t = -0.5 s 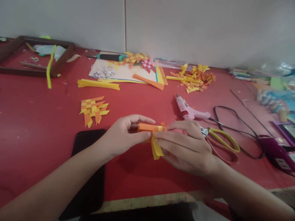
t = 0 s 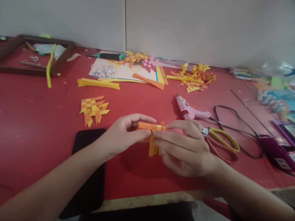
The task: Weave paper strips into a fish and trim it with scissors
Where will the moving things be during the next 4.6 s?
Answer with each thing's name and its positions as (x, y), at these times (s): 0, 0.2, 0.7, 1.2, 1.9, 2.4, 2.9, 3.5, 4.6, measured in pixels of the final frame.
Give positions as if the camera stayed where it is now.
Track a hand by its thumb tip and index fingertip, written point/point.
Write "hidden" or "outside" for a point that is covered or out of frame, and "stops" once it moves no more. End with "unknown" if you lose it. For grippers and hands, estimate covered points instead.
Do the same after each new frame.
orange and yellow woven paper strips: (153, 134) (152, 138) (154, 125) (154, 127) (158, 131) (159, 135) (158, 135) (157, 138) (153, 133)
left hand: (155, 131)/(155, 123) (157, 132)/(155, 125) (149, 121)/(141, 120) (155, 132)/(146, 121) (158, 139)/(151, 131) (158, 132)/(157, 133) (157, 131)/(157, 133) (156, 131)/(150, 136) (151, 118)/(150, 132)
right hand: (163, 146)/(156, 142) (166, 151)/(155, 147) (163, 143)/(165, 141) (162, 133)/(160, 137) (159, 141)/(165, 136) (165, 129)/(168, 131) (165, 129)/(170, 133) (163, 132)/(172, 131) (164, 127)/(170, 128)

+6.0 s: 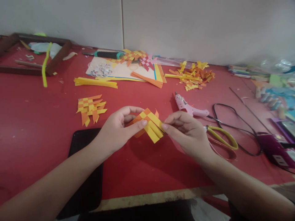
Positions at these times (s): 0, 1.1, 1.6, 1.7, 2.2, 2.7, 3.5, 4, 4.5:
orange and yellow woven paper strips: (149, 123) (150, 130) (152, 133) (151, 132) (148, 122) (147, 122) (148, 125) (147, 129) (149, 134)
left hand: (149, 121)/(143, 112) (153, 126)/(147, 117) (153, 130)/(148, 116) (153, 128)/(145, 111) (147, 120)/(140, 110) (149, 122)/(143, 116) (153, 126)/(147, 116) (154, 128)/(148, 119) (155, 137)/(151, 125)
right hand: (161, 125)/(167, 125) (160, 130)/(163, 126) (159, 131)/(158, 115) (159, 130)/(159, 117) (169, 128)/(165, 128) (161, 130)/(162, 128) (156, 133)/(153, 128) (152, 138)/(153, 133) (153, 138)/(153, 138)

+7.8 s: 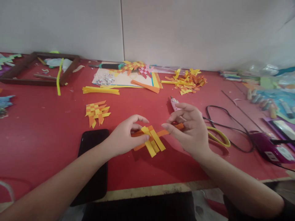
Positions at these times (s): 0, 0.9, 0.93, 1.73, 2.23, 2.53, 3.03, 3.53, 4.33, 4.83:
orange and yellow woven paper strips: (150, 139) (152, 143) (152, 144) (152, 146) (153, 127) (154, 124) (153, 126) (152, 127) (151, 129) (150, 130)
left hand: (151, 137)/(147, 125) (152, 138)/(149, 144) (152, 138)/(149, 144) (156, 138)/(150, 140) (149, 123)/(148, 127) (150, 126)/(146, 128) (149, 124)/(147, 129) (149, 125)/(146, 131) (148, 125)/(140, 135) (146, 120)/(143, 125)
right hand: (164, 124)/(175, 107) (156, 135)/(157, 115) (156, 135)/(157, 116) (171, 145)/(158, 133) (153, 129)/(157, 117) (159, 124)/(163, 114) (160, 124)/(163, 114) (160, 126)/(163, 114) (158, 128)/(161, 117) (152, 135)/(155, 118)

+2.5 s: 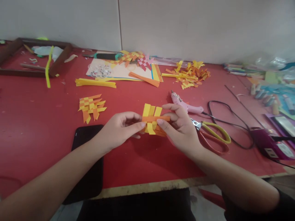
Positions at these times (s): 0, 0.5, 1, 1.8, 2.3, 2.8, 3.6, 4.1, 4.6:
orange and yellow woven paper strips: (152, 120) (152, 122) (151, 123) (150, 125) (148, 126) (148, 120) stops
left hand: (149, 122)/(144, 124) (147, 120)/(145, 125) (147, 121)/(144, 127) (146, 121)/(138, 131) (144, 115)/(141, 121) (148, 127)/(145, 114) (146, 123)/(142, 114) stops
right hand: (158, 119)/(162, 109) (160, 120)/(163, 109) (159, 122)/(163, 110) (156, 124)/(160, 113) (150, 132)/(154, 114) (151, 128)/(155, 111) (148, 129)/(153, 113) (150, 127)/(153, 114) (159, 122)/(162, 110)

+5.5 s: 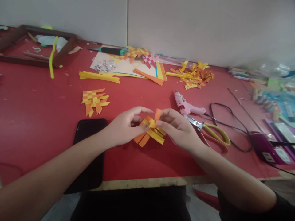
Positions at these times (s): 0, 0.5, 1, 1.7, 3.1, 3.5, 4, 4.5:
orange and yellow woven paper strips: (150, 130) (151, 131) (153, 121) stops
left hand: (151, 126)/(152, 116) (151, 125)/(151, 111) (152, 130)/(147, 104) (150, 127)/(147, 108) (151, 147)/(153, 134) (150, 145)/(152, 134) (149, 148)/(152, 133) (150, 157)/(151, 132)
right hand: (155, 123)/(157, 118) (153, 128)/(155, 120) (157, 119)/(160, 115) (156, 122)/(160, 113) (163, 140)/(154, 135) (162, 142)/(154, 137) (161, 142)/(153, 138) (164, 139)/(157, 136)

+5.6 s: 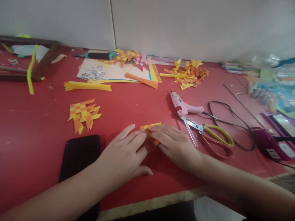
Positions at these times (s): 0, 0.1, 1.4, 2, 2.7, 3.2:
left hand: (151, 173)/(149, 144) (151, 172)/(150, 143) (155, 170)/(152, 142) (152, 167)/(148, 146) (152, 166)/(153, 138) (154, 166)/(151, 140)
right hand: (158, 137)/(150, 138) (158, 138)/(150, 137) (161, 153)/(155, 150) (161, 156)/(154, 153) (161, 151)/(154, 149) (156, 130)/(150, 130)

